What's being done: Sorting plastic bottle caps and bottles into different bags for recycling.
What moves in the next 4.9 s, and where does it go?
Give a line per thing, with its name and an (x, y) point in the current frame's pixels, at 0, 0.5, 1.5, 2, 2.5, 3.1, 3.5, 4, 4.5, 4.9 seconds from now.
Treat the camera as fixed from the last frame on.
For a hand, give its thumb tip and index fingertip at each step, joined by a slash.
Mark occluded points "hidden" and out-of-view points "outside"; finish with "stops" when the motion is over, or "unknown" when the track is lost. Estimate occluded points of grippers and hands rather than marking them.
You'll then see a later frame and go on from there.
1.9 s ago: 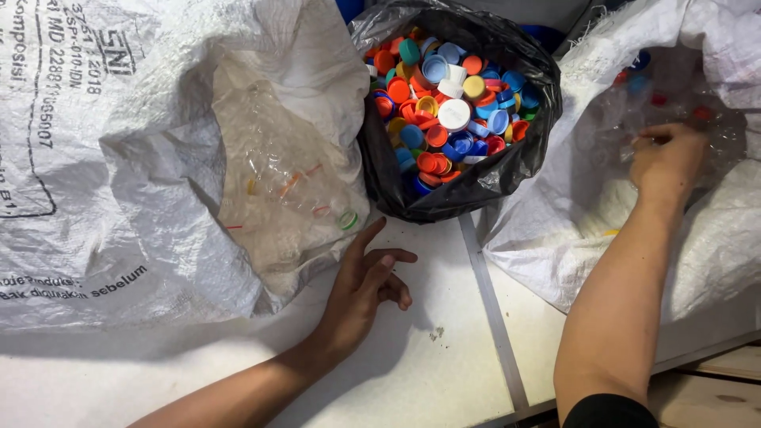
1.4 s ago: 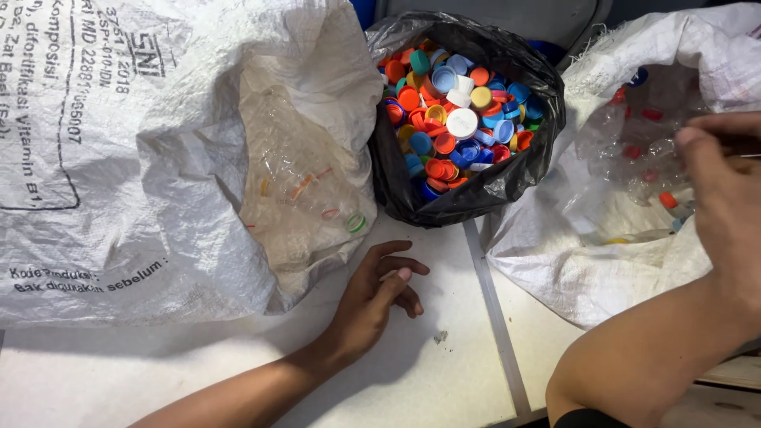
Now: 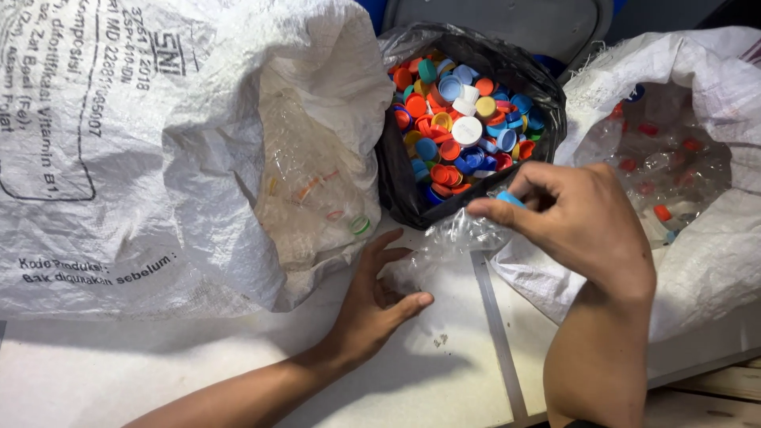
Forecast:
clear plastic bottle with teal neck ring: (452, 240) (448, 249) (432, 274) (371, 162) (338, 151) (301, 139) stops
light blue bottle cap: (510, 200) (492, 185) hidden hidden hidden hidden hidden hidden hidden hidden
clear plastic bottle with red neck ring: hidden hidden hidden hidden hidden hidden hidden (472, 210) (420, 270) (404, 271)
red bottle cap: hidden hidden hidden hidden hidden hidden hidden hidden (460, 242) (430, 236)
left hand: (430, 300)/(399, 234) (420, 287)/(426, 285) (372, 249)/(400, 246) (347, 240)/(362, 219) (351, 240)/(385, 223) (386, 250)/(378, 218) (401, 267)/(409, 245) (385, 256)/(423, 255) (405, 268)/(415, 265) (391, 257)/(405, 269)
right hand: (477, 212)/(517, 211) (477, 197)/(491, 195) (492, 269)/(460, 240) (386, 199)/(380, 169) (268, 127)/(257, 111) (687, 92)/(670, 92) (593, 159)/(603, 151) (473, 242)/(472, 188) (433, 208)/(448, 194) (416, 225)/(427, 220)

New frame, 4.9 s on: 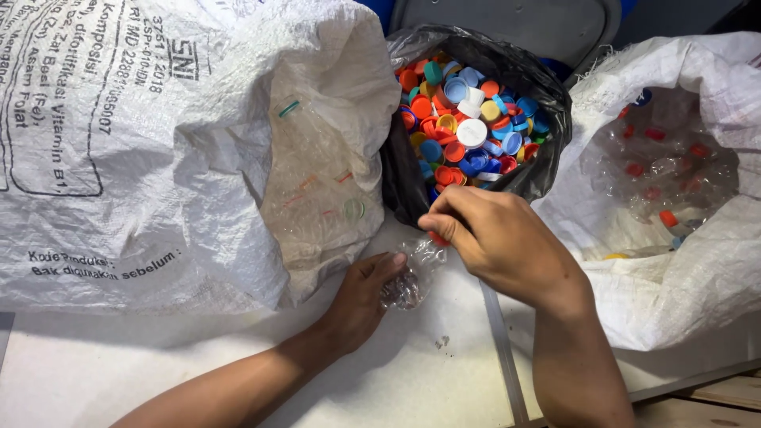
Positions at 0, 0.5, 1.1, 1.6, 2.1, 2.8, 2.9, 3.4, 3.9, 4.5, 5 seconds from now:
clear plastic bottle with red neck ring: (410, 271) (412, 269) (431, 292) (419, 276) (415, 169) (310, 158) (298, 156) stops
crumpled clear bottle with red cap: hidden hidden hidden hidden hidden hidden hidden hidden hidden (409, 267) (417, 301)
left hand: (398, 257)/(410, 269) (397, 249)/(414, 270) (400, 251)/(426, 285) (394, 258)/(421, 265) (395, 266)/(367, 223) (400, 274)/(368, 228) (401, 282)/(378, 226) (409, 292)/(420, 263) (410, 291)/(422, 266) (408, 278)/(418, 274) (416, 302)/(426, 298)
right hand: (425, 225)/(436, 220) (421, 224)/(425, 221) (483, 249)/(455, 241) (468, 279)/(442, 248) (450, 188)/(460, 166) (306, 128)/(295, 112) (365, 159)/(335, 140) (631, 171)/(643, 151) (612, 176)/(627, 177) (435, 356)/(426, 337) (421, 265)/(432, 256)

